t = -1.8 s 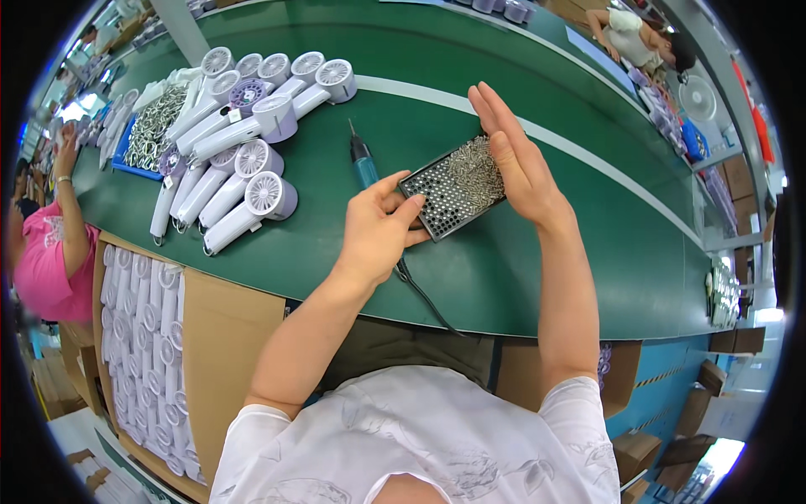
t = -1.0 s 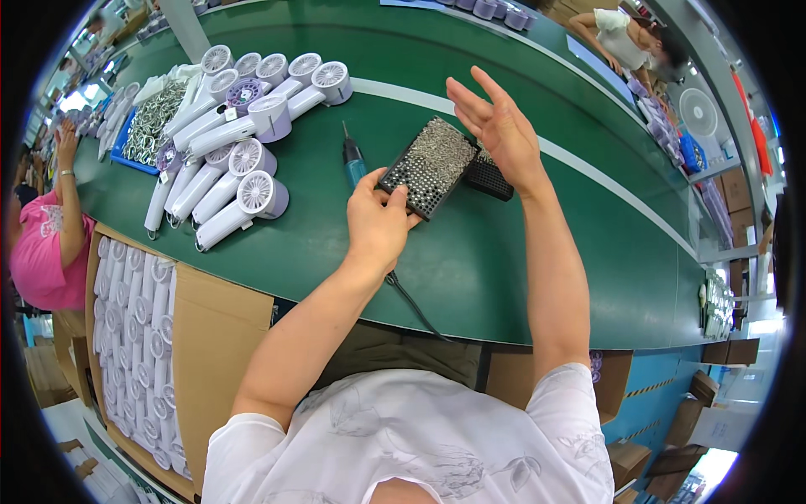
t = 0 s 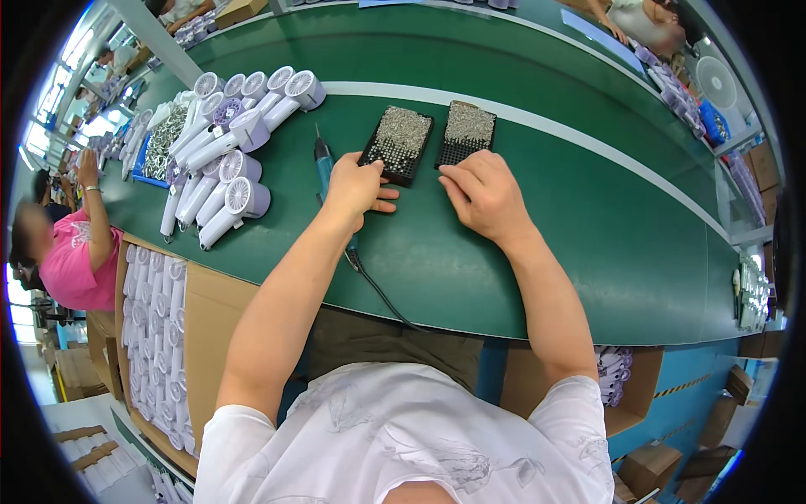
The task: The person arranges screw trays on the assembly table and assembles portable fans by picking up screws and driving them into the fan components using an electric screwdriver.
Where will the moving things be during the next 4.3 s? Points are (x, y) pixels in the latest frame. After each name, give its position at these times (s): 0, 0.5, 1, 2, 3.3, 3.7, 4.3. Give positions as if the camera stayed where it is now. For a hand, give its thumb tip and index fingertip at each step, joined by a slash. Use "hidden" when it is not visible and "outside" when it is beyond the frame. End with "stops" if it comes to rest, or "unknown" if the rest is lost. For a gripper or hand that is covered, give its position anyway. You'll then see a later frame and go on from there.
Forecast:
black screw tray with brown taped end: (466, 136) (466, 136) (466, 136) (466, 136) (464, 131) (476, 140) (477, 159)
left hand: (381, 159)/(377, 159) (377, 179)/(368, 162) (345, 125)/(354, 115) (332, 127)/(340, 119) (322, 127)/(334, 119) (318, 123)/(330, 115) unknown
right hand: (452, 178)/(452, 171) (403, 162)/(417, 145) (396, 157)/(414, 137) (429, 153)/(438, 138) (451, 152)/(506, 128) (466, 169)/(518, 136) (469, 193)/(516, 144)

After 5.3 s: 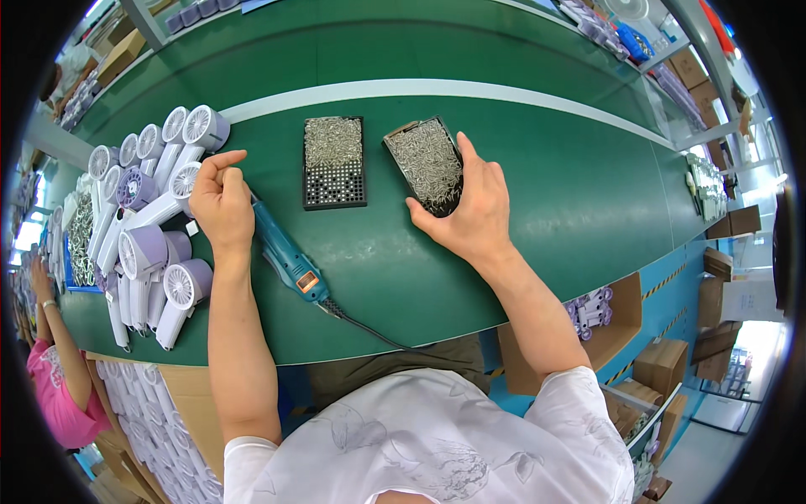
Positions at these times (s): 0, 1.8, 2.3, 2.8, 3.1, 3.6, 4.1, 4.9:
black screw tray with brown taped end: (426, 164) (432, 164) (430, 165) (440, 168) (437, 172) (444, 168) (437, 175) (442, 178)
right hand: (425, 197)/(468, 133) (428, 198)/(471, 133) (428, 199)/(469, 132) (437, 203)/(471, 134) (438, 205)/(473, 135) (444, 202)/(483, 136) (439, 211)/(473, 139) (444, 210)/(482, 144)

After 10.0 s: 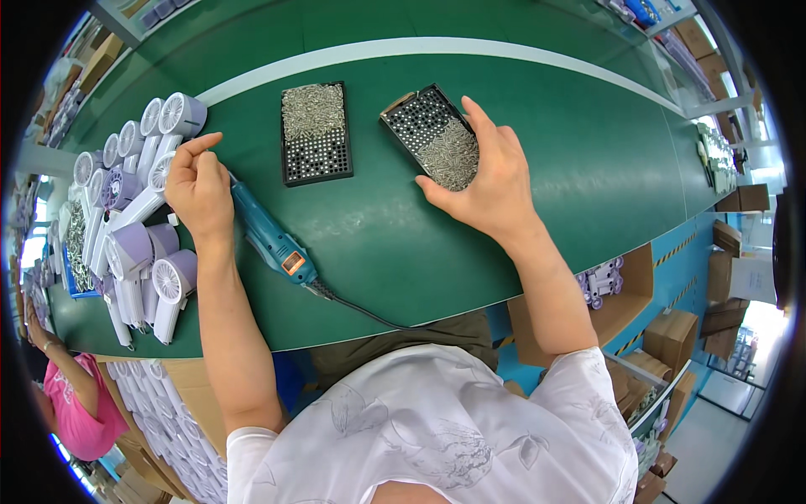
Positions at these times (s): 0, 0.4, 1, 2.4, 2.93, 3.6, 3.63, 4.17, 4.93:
black screw tray with brown taped end: (432, 136) (441, 131) (408, 133) (414, 102) (410, 101) (401, 99) (399, 97) (407, 108) (407, 108)
teal electric screwdriver: (271, 233) (271, 233) (271, 233) (271, 233) (271, 233) (271, 233) (271, 233) (271, 233) (290, 239)
white and lilac handheld fan: (128, 268) (128, 268) (128, 268) (128, 268) (128, 268) (128, 268) (128, 268) (128, 268) (106, 255)
left hand: (207, 152)/(218, 136) (211, 155)/(222, 138) (220, 153)/(229, 139) (326, 174)/(282, 125) (261, 155)/(253, 129) (290, 166)/(276, 136) (297, 166)/(281, 135) (137, 246)/(119, 231) (137, 279)/(109, 275)
right hand: (433, 177)/(470, 100) (468, 166)/(455, 80) (433, 104)/(375, 97) (417, 145)/(403, 119) (414, 144)/(401, 128) (394, 139)/(391, 122) (398, 140)/(396, 123) (318, 212)/(285, 206) (289, 215)/(242, 199)

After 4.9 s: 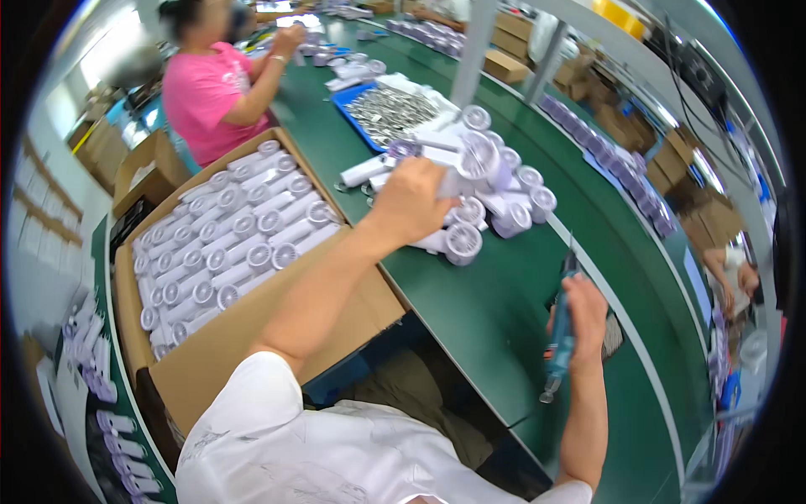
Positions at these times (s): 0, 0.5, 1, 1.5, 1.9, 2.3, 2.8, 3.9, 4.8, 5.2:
teal electric screwdriver: (563, 321) (666, 341) (602, 313) (654, 316) (563, 322) (516, 334) (504, 325) (513, 328) (596, 283) (626, 340)
white and lilac handheld fan: (456, 170) (557, 246) (580, 257) (549, 257) (545, 262) stops
left hand: (449, 206)/(444, 176) (569, 261)/(561, 265) (595, 272)/(584, 275) (560, 259)/(549, 269) (556, 266)/(542, 275) (556, 270)/(538, 277) (552, 265)/(536, 274) stops
right hand: (559, 313)/(571, 289) (656, 320)/(658, 298) (566, 312)/(578, 298) (665, 304)/(652, 301) (532, 336)/(542, 326) (509, 347)/(523, 328) (503, 345)/(515, 329) (508, 345)/(522, 331) (586, 298)/(599, 289) (613, 345)/(622, 349)

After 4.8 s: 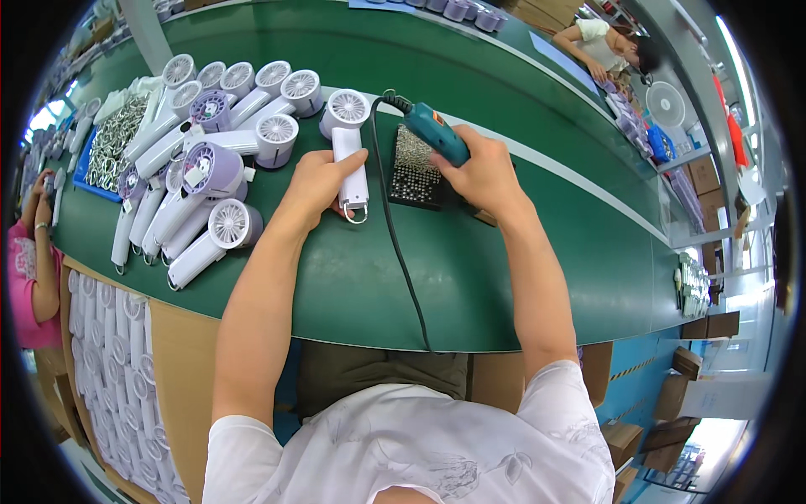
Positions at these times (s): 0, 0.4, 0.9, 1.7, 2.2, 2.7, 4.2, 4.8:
black screw tray with brown taped end: (485, 212) (489, 186) (473, 174) stops
teal electric screwdriver: (440, 137) (522, 171) (526, 146) (517, 136) (510, 138) (505, 142) (498, 186) (486, 186)
white and lilac handheld fan: (348, 149) (351, 149) (362, 158) (368, 159) stops
left hand: (364, 151)/(358, 174) (368, 153)/(361, 173) (376, 163)/(374, 178) (383, 161)/(378, 182) (385, 162)/(379, 183) (388, 164)/(379, 184) (395, 169)/(384, 184) (395, 169)/(385, 185)
right hand: (439, 160)/(450, 139) (509, 184)/(524, 181) (507, 155)/(521, 155) (521, 116)/(480, 111) (504, 119)/(470, 118) (480, 128)/(460, 130) (554, 192)/(479, 147) (514, 199)/(451, 157)

